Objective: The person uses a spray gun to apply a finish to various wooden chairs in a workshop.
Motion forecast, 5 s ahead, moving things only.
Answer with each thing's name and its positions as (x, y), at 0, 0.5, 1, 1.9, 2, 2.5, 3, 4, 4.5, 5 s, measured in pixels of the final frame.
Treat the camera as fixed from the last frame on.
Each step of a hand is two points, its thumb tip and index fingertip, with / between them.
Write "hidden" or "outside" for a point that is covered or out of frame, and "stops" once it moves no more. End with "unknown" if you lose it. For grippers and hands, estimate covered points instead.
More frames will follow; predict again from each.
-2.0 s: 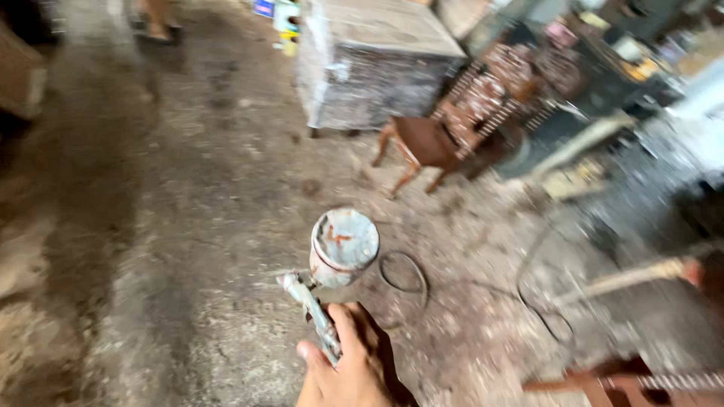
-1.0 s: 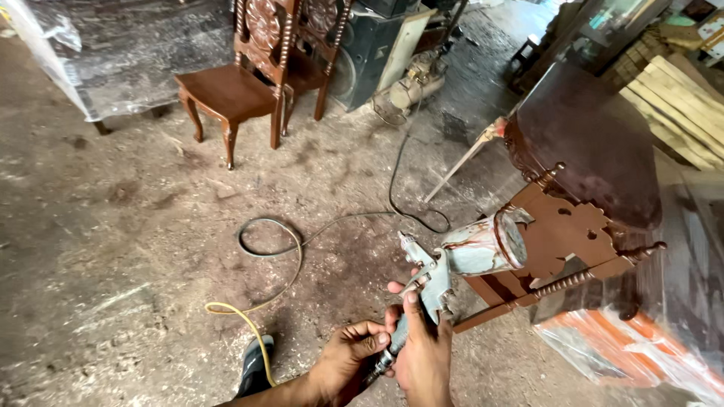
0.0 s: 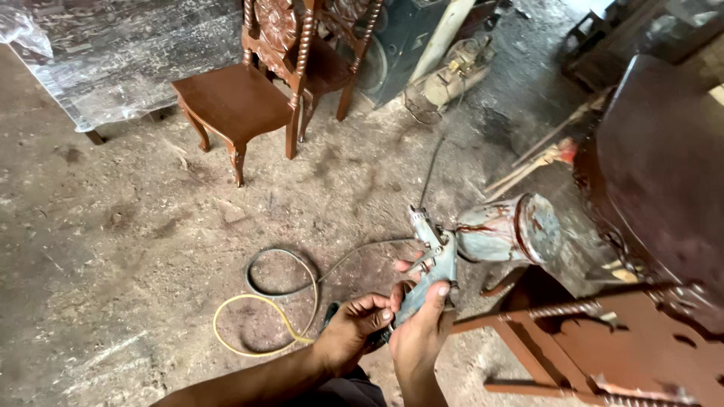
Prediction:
paint spray gun with metal cup: (458, 251) (457, 130) (500, 98) (404, 129) (402, 127) (388, 117) (390, 122) (373, 116) (363, 99) (360, 101)
long yellow and black air hose: (243, 297) (298, 159) (298, 154) (309, 124) (311, 117) (310, 120) (310, 122) (301, 132) (297, 140) (300, 142)
left hand: (389, 311)/(393, 309) (396, 201)/(403, 199) (334, 215)/(332, 218) (330, 178)/(329, 179) (343, 171)/(344, 168) (377, 149)/(379, 149) (376, 150)/(379, 150) (368, 127)/(375, 118) (367, 106)/(367, 98) (362, 105)/(362, 98)
right hand: (449, 286)/(426, 257) (459, 138)/(438, 127) (491, 108)/(480, 113) (398, 140)/(393, 146) (396, 137)/(390, 143) (387, 125)/(380, 129) (383, 132)/(380, 133) (371, 142)/(371, 140) (363, 130)/(360, 125) (362, 125)/(359, 122)

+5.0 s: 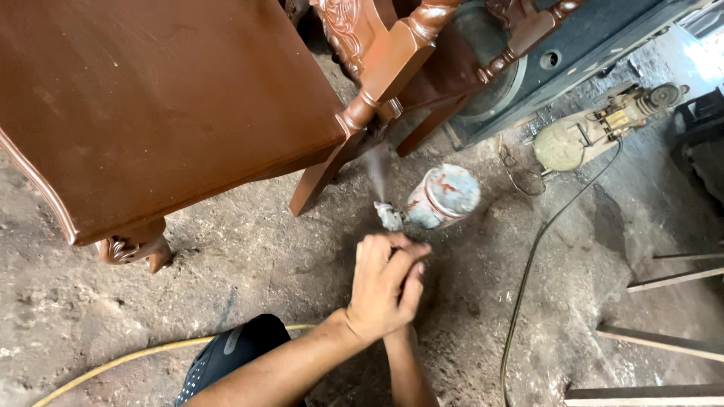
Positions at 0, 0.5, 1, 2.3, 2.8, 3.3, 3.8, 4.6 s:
paint spray gun with metal cup: (411, 217) (402, 225) (446, 214) (435, 246) (439, 247) (485, 309) outside hidden
long yellow and black air hose: (164, 349) (160, 354) (159, 352) (153, 366) (153, 381) outside outside hidden
left hand: (418, 269)/(425, 249) (407, 265)/(413, 244) (407, 264)/(412, 246) (389, 254)/(386, 236) (386, 272)/(374, 263) (363, 283)/(376, 280) outside outside
right hand: (394, 263)/(389, 246) (387, 264)/(385, 244) (429, 245)/(414, 245) (425, 299)/(407, 286) (426, 290)/(414, 293) (469, 338)/(452, 333) outside unknown

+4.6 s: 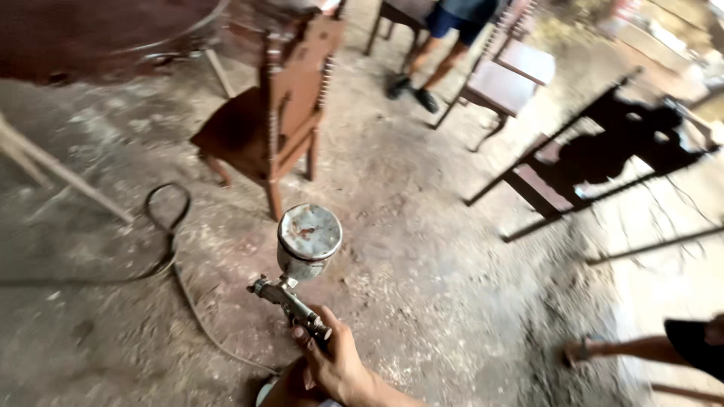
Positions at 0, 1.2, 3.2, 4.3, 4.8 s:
paint spray gun with metal cup: (291, 285) (479, 136) (487, 144) (478, 158) (496, 159)
long yellow and black air hose: (198, 322) hidden (507, 206) (487, 219) (495, 221)
carved wooden chair with dull brown finish: (577, 164) (577, 164) (591, 128) (578, 133) (582, 134)
left hand: (318, 345)/(323, 337) (488, 176)/(485, 186) (518, 176)/(520, 186) (509, 186)/(515, 196) (524, 189)/(529, 201)
right hand: (296, 327)/(295, 309) (555, 175)/(556, 164) (643, 113)/(651, 112) (588, 98)/(590, 97) (619, 132)/(619, 127)

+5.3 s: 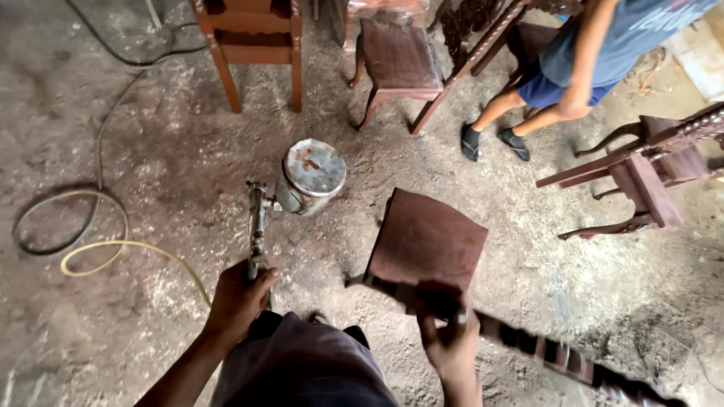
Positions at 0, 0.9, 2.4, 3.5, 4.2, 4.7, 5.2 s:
paint spray gun with metal cup: (273, 203) (218, 205) (45, 296) (52, 283) (127, 268) (299, 226) (303, 248)
long yellow and black air hose: (102, 244) (48, 250) outside outside outside (39, 294) (106, 276)
carved wooden chair with dull brown finish: (436, 277) (440, 272) (354, 211) (287, 213) (311, 158) stops
left hand: (275, 272)/(268, 284) (227, 276)/(220, 291) (73, 380)/(79, 391) (61, 369)/(48, 391) (162, 347)/(159, 366) (285, 301)/(290, 289) (329, 365)/(339, 328)
right hand: (424, 300)/(431, 287) (520, 311)/(560, 311) (353, 182)/(379, 192) (266, 274)/(297, 259) (346, 127)/(384, 83) (235, 309)/(249, 267) (274, 307)/(273, 272)

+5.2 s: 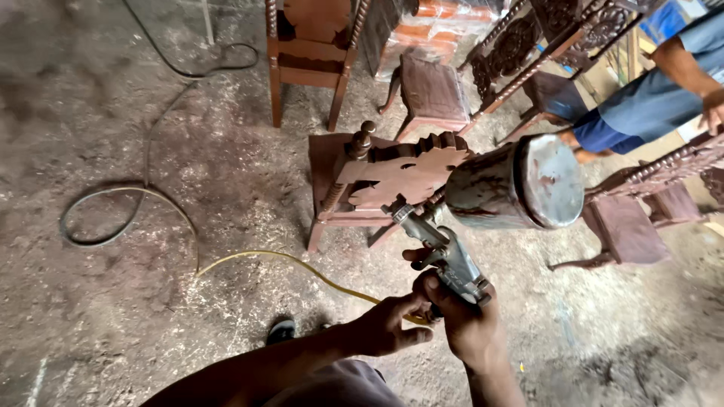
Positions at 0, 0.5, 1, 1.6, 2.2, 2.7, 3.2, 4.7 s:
paint spray gun with metal cup: (455, 232) (515, 252) (498, 253) (554, 260) (513, 224) (523, 231) (462, 260) (375, 296)
long yellow and black air hose: (243, 254) (227, 250) (267, 250) (267, 248) (226, 223) (225, 243) (222, 247) (239, 316)
left hand: (431, 340)/(435, 312) (435, 326)/(441, 323) (442, 328)/(442, 331) (418, 366)/(413, 364) (335, 281)/(335, 277) (337, 284)/(338, 279) (328, 300)/(325, 301) (321, 307)/(316, 309)
right hand: (432, 275)/(424, 251) (506, 297)/(479, 268) (492, 298)/(453, 282) (553, 312)/(514, 284) (504, 260)/(486, 254) (509, 258)/(496, 256) (451, 286)/(443, 291) (370, 308)/(366, 301)

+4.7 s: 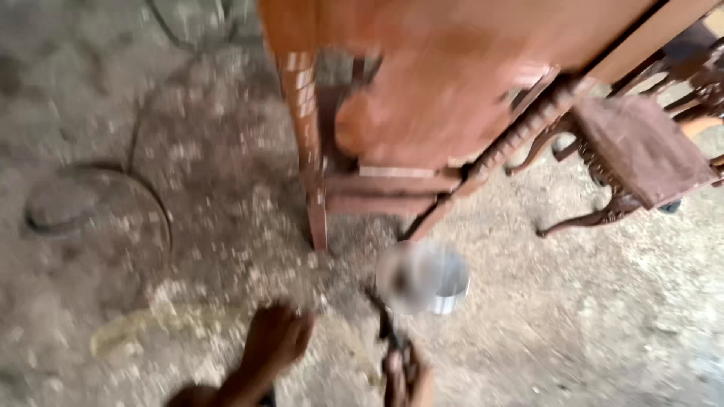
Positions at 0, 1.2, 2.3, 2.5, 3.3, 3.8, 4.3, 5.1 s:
paint spray gun with metal cup: (402, 308) (407, 157) (435, 237) (429, 203) (419, 188) (414, 176) (425, 177) (442, 248)
long yellow and black air hose: (164, 314) (178, 271) (191, 321) (203, 274) (176, 249) (186, 270) (192, 270) (205, 263)
left hand: (309, 321)/(302, 325) (344, 245)/(340, 234) (307, 209)/(307, 218) (344, 259)/(342, 252) (348, 258)/(348, 257) (344, 251)/(342, 243) (349, 252)/(346, 246) (355, 258)/(353, 253)
right hand: (390, 328)/(386, 315) (414, 172)/(414, 209) (441, 265)/(421, 279) (443, 231)/(423, 245) (433, 209)/(418, 224) (428, 189)/(413, 212) (440, 192)/(422, 213) (439, 286)/(422, 276)

